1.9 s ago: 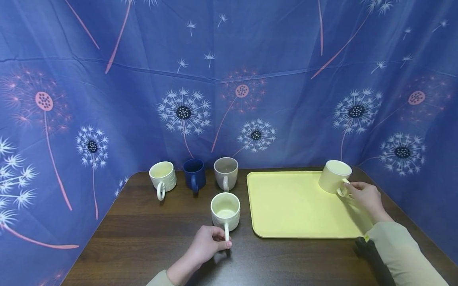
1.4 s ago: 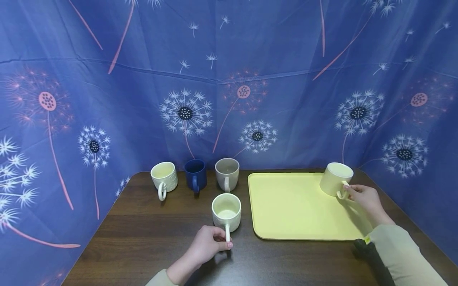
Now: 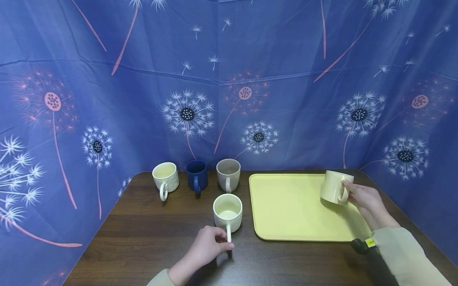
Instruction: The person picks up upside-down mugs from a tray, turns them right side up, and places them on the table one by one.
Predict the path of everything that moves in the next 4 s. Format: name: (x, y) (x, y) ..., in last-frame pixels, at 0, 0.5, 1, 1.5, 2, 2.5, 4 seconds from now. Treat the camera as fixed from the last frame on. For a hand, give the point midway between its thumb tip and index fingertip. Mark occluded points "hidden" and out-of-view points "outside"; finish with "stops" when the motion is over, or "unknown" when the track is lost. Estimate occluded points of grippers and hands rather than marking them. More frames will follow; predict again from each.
pale yellow mug: (336, 187) (332, 186) (325, 183) (311, 182) (296, 181) (286, 182) (269, 185)
left hand: (236, 248) (232, 242) (235, 228) (251, 222) (271, 215) (284, 208) (279, 207)
right hand: (349, 185) (346, 182) (341, 178) (329, 176) (316, 175) (305, 177) (283, 192)

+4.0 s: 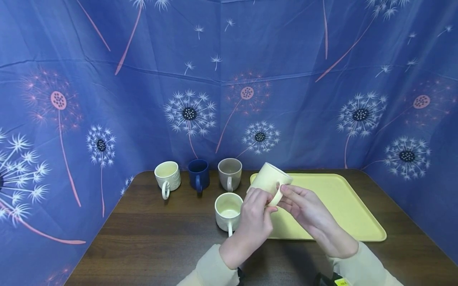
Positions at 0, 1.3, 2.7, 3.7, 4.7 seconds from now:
pale yellow mug: (270, 184) (277, 215) (272, 234) (265, 225) (263, 212)
left hand: (280, 205) (275, 221) (268, 223) (264, 215) (263, 208)
right hand: (284, 191) (284, 211) (281, 224) (279, 227) (273, 222)

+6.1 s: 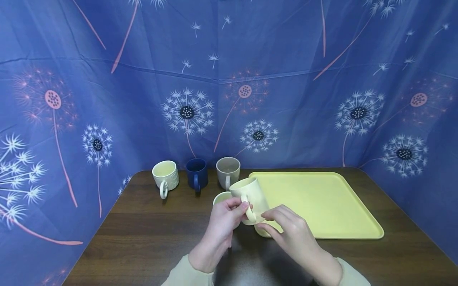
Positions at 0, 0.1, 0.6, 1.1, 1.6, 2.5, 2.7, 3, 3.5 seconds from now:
pale yellow mug: (250, 201) (247, 198) (234, 190) (218, 187) (204, 187) (190, 202) (190, 203) (190, 204) hidden
left hand: (254, 205) (252, 204) (237, 202) (220, 205) (205, 206) (192, 216) stops
right hand: (266, 224) (267, 222) (276, 219) (287, 216) (295, 216) (294, 223) stops

